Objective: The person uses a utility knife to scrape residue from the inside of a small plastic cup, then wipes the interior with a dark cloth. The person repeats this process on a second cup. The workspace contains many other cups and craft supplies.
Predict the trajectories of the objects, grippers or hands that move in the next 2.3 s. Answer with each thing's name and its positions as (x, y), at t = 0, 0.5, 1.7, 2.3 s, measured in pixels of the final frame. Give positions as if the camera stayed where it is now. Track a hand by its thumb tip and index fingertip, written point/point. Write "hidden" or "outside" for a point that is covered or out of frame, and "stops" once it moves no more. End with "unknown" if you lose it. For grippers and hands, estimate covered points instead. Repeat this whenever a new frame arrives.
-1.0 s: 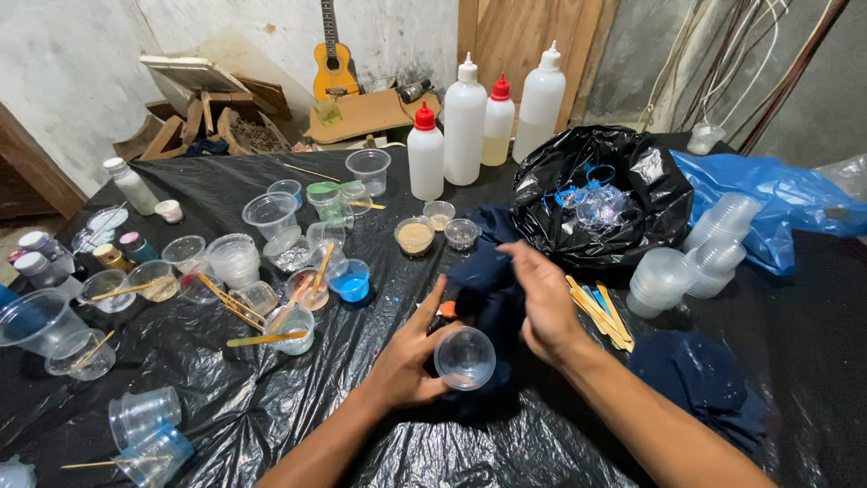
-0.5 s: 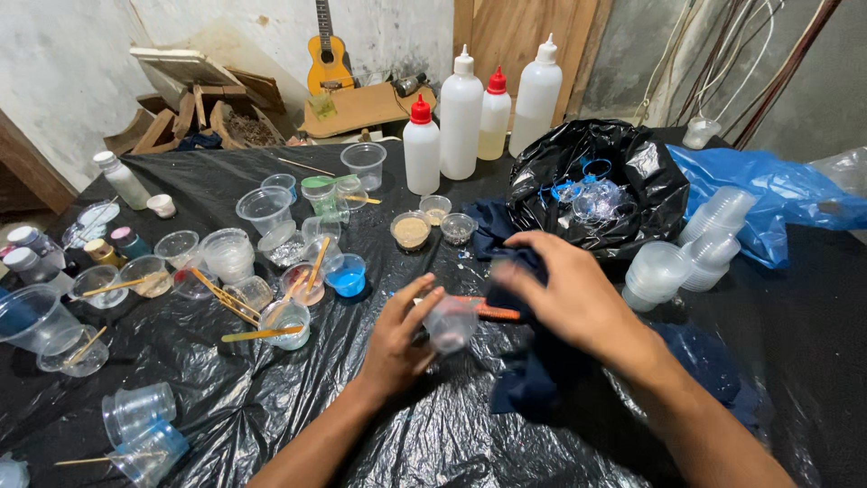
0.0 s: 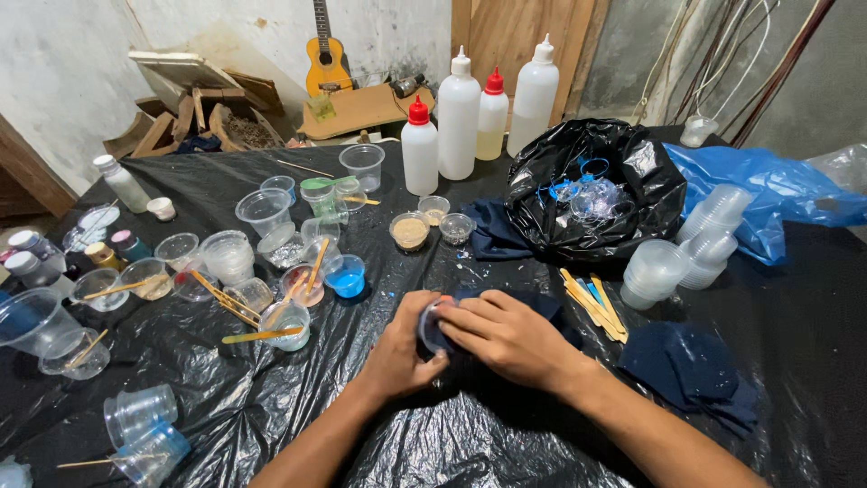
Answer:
dark navy cloth: (522, 319) (524, 329) (510, 359) (506, 354)
left hand: (449, 351)/(440, 294) (441, 338)/(437, 306) (449, 347)/(441, 323) (440, 331)/(444, 310)
right hand: (453, 339)/(443, 328) (463, 333)/(444, 318) (438, 322)/(422, 312) (443, 318)/(454, 322)

